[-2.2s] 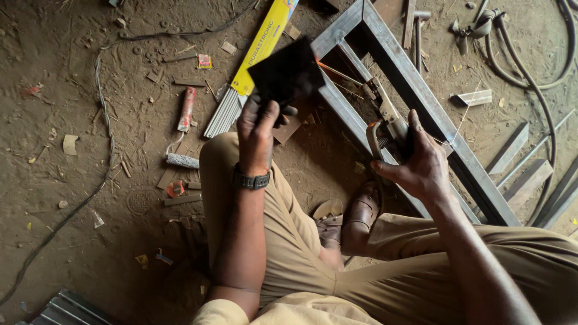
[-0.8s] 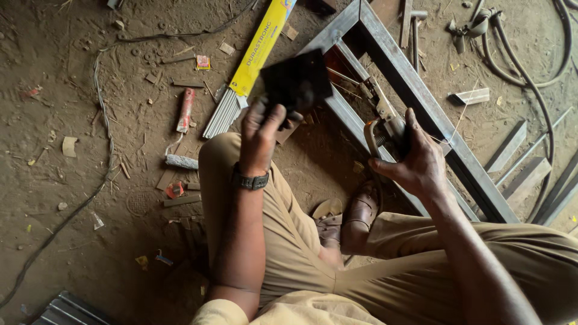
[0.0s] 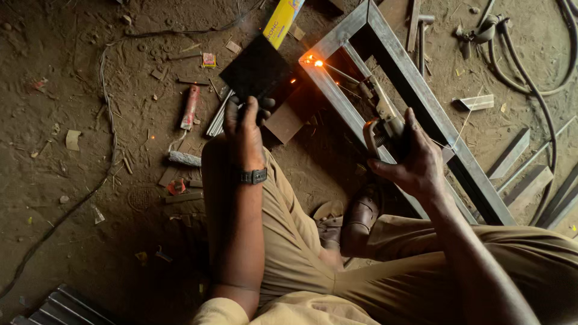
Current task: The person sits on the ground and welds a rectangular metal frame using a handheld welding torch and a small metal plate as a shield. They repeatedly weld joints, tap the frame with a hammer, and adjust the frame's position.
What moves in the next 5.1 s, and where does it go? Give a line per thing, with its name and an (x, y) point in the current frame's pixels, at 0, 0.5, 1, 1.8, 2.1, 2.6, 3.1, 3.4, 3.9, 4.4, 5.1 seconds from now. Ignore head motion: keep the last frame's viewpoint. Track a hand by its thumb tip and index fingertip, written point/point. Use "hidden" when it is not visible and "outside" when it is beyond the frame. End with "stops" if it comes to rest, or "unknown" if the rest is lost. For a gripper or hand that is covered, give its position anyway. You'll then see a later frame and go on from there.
dark rectangular welding shield plate: (256, 70) (266, 72) (310, 90) (250, 67) (272, 69) (313, 91) (310, 90) (300, 86) (250, 64) (283, 67) (315, 91)
welding electrode holder with rod: (385, 116) (379, 118) (379, 119) (378, 115) (378, 116) (378, 117) (377, 122) (413, 124) (382, 113) (377, 115) (377, 117)
left hand: (251, 97)/(254, 95) (259, 98)/(265, 96) (293, 112)/(295, 102) (245, 96)/(248, 94) (263, 98)/(269, 96) (293, 111)/(298, 106) (291, 110)/(297, 104) (283, 106)/(289, 106) (246, 93)/(249, 91) (269, 94)/(274, 92) (294, 108)/(297, 97)
right hand: (373, 166)/(415, 107) (374, 169)/(408, 109) (370, 168)/(410, 109) (372, 167)/(407, 108) (372, 167)/(407, 106) (371, 168)/(406, 107) (373, 174)/(393, 122) (408, 140)/(410, 131) (373, 162)/(409, 104) (370, 165)/(402, 105) (366, 164)/(404, 106)

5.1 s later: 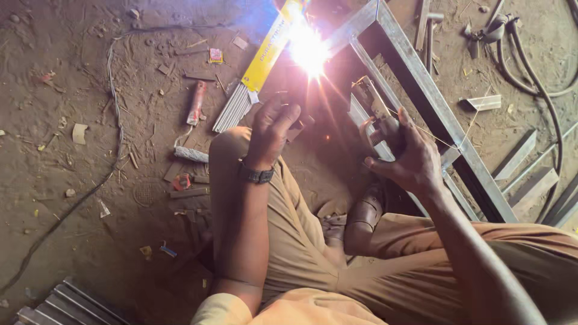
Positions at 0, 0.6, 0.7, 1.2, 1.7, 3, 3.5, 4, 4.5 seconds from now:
dark rectangular welding shield plate: (318, 90) (258, 65) (277, 68) (318, 98) (243, 77) (218, 106) (202, 101) (204, 88) (343, 69)
welding electrode holder with rod: (380, 117) (380, 113) (379, 113) (391, 119) (405, 105) (490, 97) (488, 83) (468, 96) (463, 56)
left hand: (297, 107)/(300, 96) (253, 91)/(259, 92) (265, 93)/(271, 91) (304, 106)/(306, 97) (209, 74)/(215, 68) (223, 79)/(222, 82) (215, 75)/(217, 70) (218, 49)/(217, 53) (356, 32)/(352, 35)
right hand: (369, 165)/(408, 107) (371, 164)/(410, 106) (371, 164)/(408, 106) (374, 161)/(412, 106) (387, 150)/(431, 99) (449, 137)/(467, 124) (443, 132)/(503, 96) (435, 128)/(487, 97) (438, 96)/(478, 62)

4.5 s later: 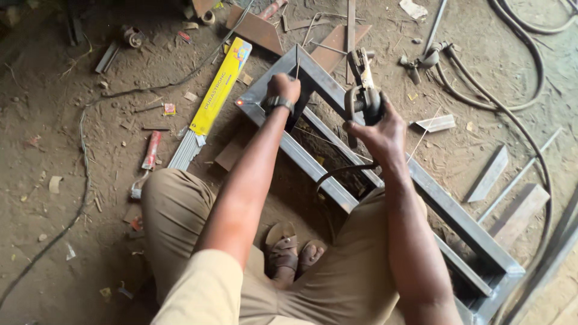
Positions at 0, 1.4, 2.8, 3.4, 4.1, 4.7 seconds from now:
dark rectangular welding shield plate: (291, 112) (301, 87) hidden (302, 92) stops
welding electrode holder with rod: (365, 90) (340, 82) (336, 86) (333, 87) (341, 84) (343, 80)
left hand: (294, 81)/(293, 83) (290, 59)/(288, 62) (292, 62)/(293, 64) (297, 65)/(296, 67) (291, 61)/(289, 63) (293, 66)/(288, 71)
right hand: (350, 126)/(383, 93) (325, 118)/(361, 80) (324, 123)/(340, 91) (322, 124)/(352, 87) (326, 120)/(364, 81) (327, 119)/(366, 81)

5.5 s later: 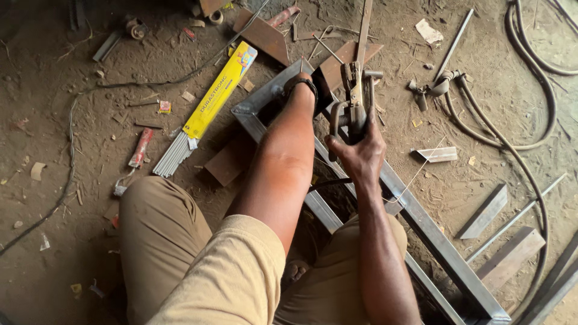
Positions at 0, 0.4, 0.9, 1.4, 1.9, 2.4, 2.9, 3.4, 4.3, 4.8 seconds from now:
dark rectangular welding shield plate: (320, 92) (322, 93) (295, 124) (256, 206) (239, 224) (247, 212) (254, 214) stops
welding electrode holder with rod: (355, 104) (360, 113) (373, 120) (297, 150) (267, 166) (274, 161) (269, 157) (266, 151) stops
metal hammer: (372, 92) (372, 92) (372, 92) (372, 92) (374, 103) (381, 100) (399, 71) (328, 84) (320, 95) (324, 96)
left hand: (307, 78)/(299, 83) (310, 74)/(304, 80) (313, 101)/(318, 106) (293, 188)/(298, 184) (270, 206)/(272, 194) (275, 196)/(272, 192) (275, 182)/(279, 186) (272, 179)/(279, 173) (270, 175)/(280, 182) (272, 175)/(280, 184)
right hand: (331, 138)/(372, 107) (336, 145)/(367, 114) (354, 140)/(367, 132) (304, 166)/(302, 142) (373, 131)/(378, 128) (390, 118)/(393, 119) (402, 102)/(392, 118) (338, 117)/(341, 103) (333, 121)/(334, 112) (337, 123)/(339, 118)

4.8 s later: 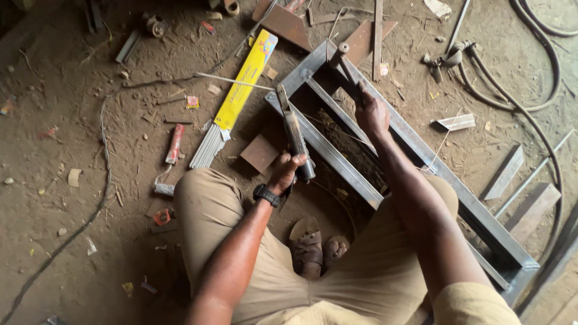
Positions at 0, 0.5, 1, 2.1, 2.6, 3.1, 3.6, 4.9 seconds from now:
dark rectangular welding shield plate: (285, 191) (285, 191) (286, 190) (298, 195) (266, 137) (262, 77) (337, 85) (338, 88)
welding electrode holder with rod: (294, 134) (295, 134) (296, 133) (327, 134) (411, 128) (368, 103) (370, 113) (373, 106)
metal hammer: (348, 70) (344, 73) (353, 66) (415, 85) stops
left hand: (304, 156)/(309, 164) (303, 155)/(309, 167) (303, 155)/(310, 165) (333, 174)/(328, 165) (241, 106)/(255, 106) (253, 91)/(252, 89) (312, 104)/(311, 91) (315, 108)/(313, 95)
right hand: (358, 98)/(359, 93) (353, 101)/(355, 92) (362, 95)/(363, 85) (332, 162)/(328, 143) (404, 136)/(399, 138) (351, 138)/(385, 108) (348, 138)/(380, 108) (353, 136)/(377, 114)

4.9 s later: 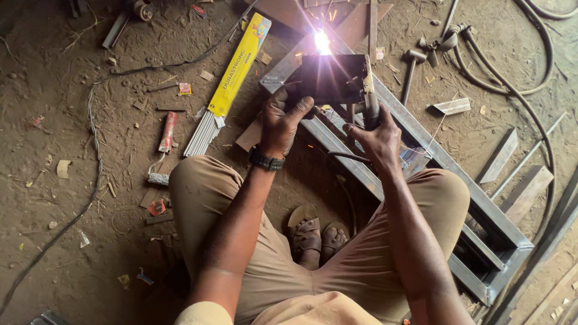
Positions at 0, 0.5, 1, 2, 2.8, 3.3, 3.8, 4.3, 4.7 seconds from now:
dark rectangular welding shield plate: (333, 79) (283, 68) (237, 58) (334, 71) (254, 53) (247, 52) (334, 67) stops
welding electrode holder with rod: (368, 97) (368, 103) (365, 94) (369, 98) (379, 73) (366, 71) (370, 84) stops
left hand: (309, 100)/(308, 87) (304, 97)/(304, 87) (249, 82)/(239, 76) (312, 101)/(311, 84) (254, 80)/(248, 74) (251, 81)/(244, 75) (310, 100)/(310, 79) stops
right hand: (347, 128)/(372, 105) (350, 124)/(377, 99) (346, 127)/(375, 98) (347, 125)/(361, 106) (362, 114)/(394, 80) (349, 106)/(381, 76) stops

